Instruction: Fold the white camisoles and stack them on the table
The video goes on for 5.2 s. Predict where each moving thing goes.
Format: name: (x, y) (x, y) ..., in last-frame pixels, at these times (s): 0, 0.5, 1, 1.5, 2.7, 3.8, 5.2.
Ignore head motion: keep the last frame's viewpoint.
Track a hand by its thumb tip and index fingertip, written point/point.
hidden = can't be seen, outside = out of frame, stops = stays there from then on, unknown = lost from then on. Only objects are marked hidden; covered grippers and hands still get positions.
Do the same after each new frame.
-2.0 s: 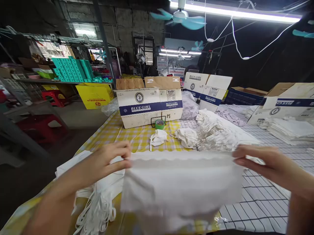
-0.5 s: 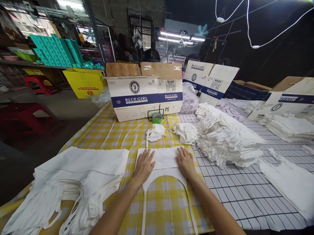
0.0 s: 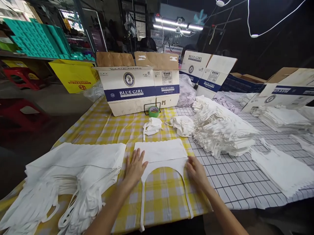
white camisole: (162, 155) (158, 155) (159, 154) (162, 154) (157, 154) (153, 153) (153, 152)
left hand: (146, 161)/(145, 151) (187, 171)/(187, 158) (188, 177)/(188, 162) (210, 193)/(209, 175) (173, 159)/(175, 156) (174, 153)/(169, 158) (170, 155)/(171, 156)

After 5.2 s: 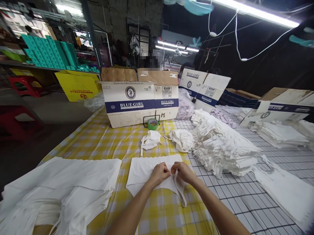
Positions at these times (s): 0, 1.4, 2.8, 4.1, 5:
white camisole: (151, 170) (154, 170) (155, 174) (157, 174) (155, 177)
right hand: (179, 171)/(173, 173) (176, 174)/(171, 170) (188, 226)/(185, 219) (154, 232)/(148, 234) (172, 196)/(162, 200)

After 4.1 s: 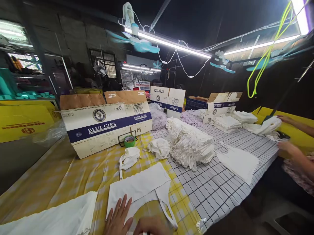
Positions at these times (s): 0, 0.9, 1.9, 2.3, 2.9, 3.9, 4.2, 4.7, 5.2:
left hand: (129, 214)/(131, 199) (140, 217)/(144, 223) (133, 224)/(137, 234) (134, 221)/(138, 233) (135, 219)/(140, 225) (134, 212)/(137, 227) (128, 213)/(133, 225) (129, 221)/outside (130, 214)/(131, 216)
right hand: outside (148, 196)/(142, 205) (135, 215)/(139, 221) (145, 186)/(146, 192) (155, 175)/(156, 174) (137, 211)/(138, 215) (140, 207)/(141, 219) (136, 219)/(140, 224) (136, 210)/(138, 216)

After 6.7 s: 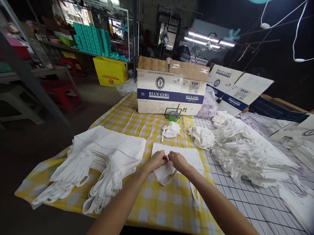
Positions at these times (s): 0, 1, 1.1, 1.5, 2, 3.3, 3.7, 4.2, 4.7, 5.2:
white camisole: (178, 159) (179, 160) (179, 160) (179, 162) (179, 162) (182, 163) (181, 163) (180, 161) (177, 161) (185, 142)
left hand: (167, 160)/(167, 162) (162, 168)/(170, 163) (162, 167)/(169, 163) (162, 180)/(168, 177) (160, 187)/(168, 186) (163, 185)/(168, 182) (164, 183)/(168, 181) (162, 152)/(162, 146) (158, 148)/(157, 149) (162, 130)/(160, 132)
right hand: (174, 160)/(170, 161) (175, 193)/(173, 190) unknown

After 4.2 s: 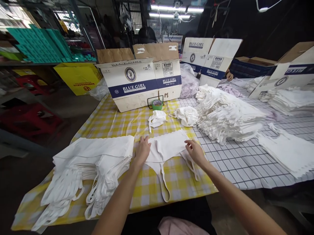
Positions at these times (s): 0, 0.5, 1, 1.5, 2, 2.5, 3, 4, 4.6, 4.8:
white camisole: (167, 146) (166, 147) (166, 128) (168, 91) (177, 131) (171, 164) (171, 159) (172, 160) (171, 160) (169, 159)
left hand: (150, 144)/(149, 138) (146, 141)/(145, 143) (141, 124)/(141, 126) (123, 77)/(125, 81) (104, 120)/(111, 125) (148, 153)/(151, 149) (147, 152)/(147, 153) (153, 151)/(150, 154) (148, 150)/(152, 146) (147, 151)/(146, 144)
right hand: (187, 147)/(184, 144) (183, 129)/(184, 130) (190, 115)/(192, 117) (214, 68)/(219, 73) (242, 95)/(229, 88) (192, 145)/(188, 144) (195, 143)/(190, 144) (194, 144)/(192, 142) (193, 145)/(193, 141) (193, 145)/(194, 145)

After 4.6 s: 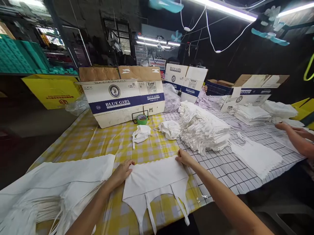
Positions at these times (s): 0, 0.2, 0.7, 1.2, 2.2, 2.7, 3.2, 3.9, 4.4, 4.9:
white camisole: (156, 178) (154, 178) (153, 166) (152, 126) (151, 164) (150, 166) (149, 167) (148, 168) (145, 167) (145, 168)
left hand: (131, 169)/(135, 164) (129, 171)/(129, 163) (129, 164)/(130, 165) (118, 124)/(117, 121) (125, 158)/(127, 154) (139, 185)/(144, 173) (139, 186)/(143, 174) (139, 188)/(142, 174) (137, 189)/(143, 175) (138, 189)/(143, 179)
right hand: (177, 159)/(177, 155) (177, 160)/(178, 159) (178, 151)/(177, 152) (184, 111)/(182, 109) (174, 143)/(175, 143) (143, 227)/(141, 227) (152, 192)/(146, 193) (152, 199)/(156, 203) (145, 186)/(149, 187) (147, 177)/(148, 178)

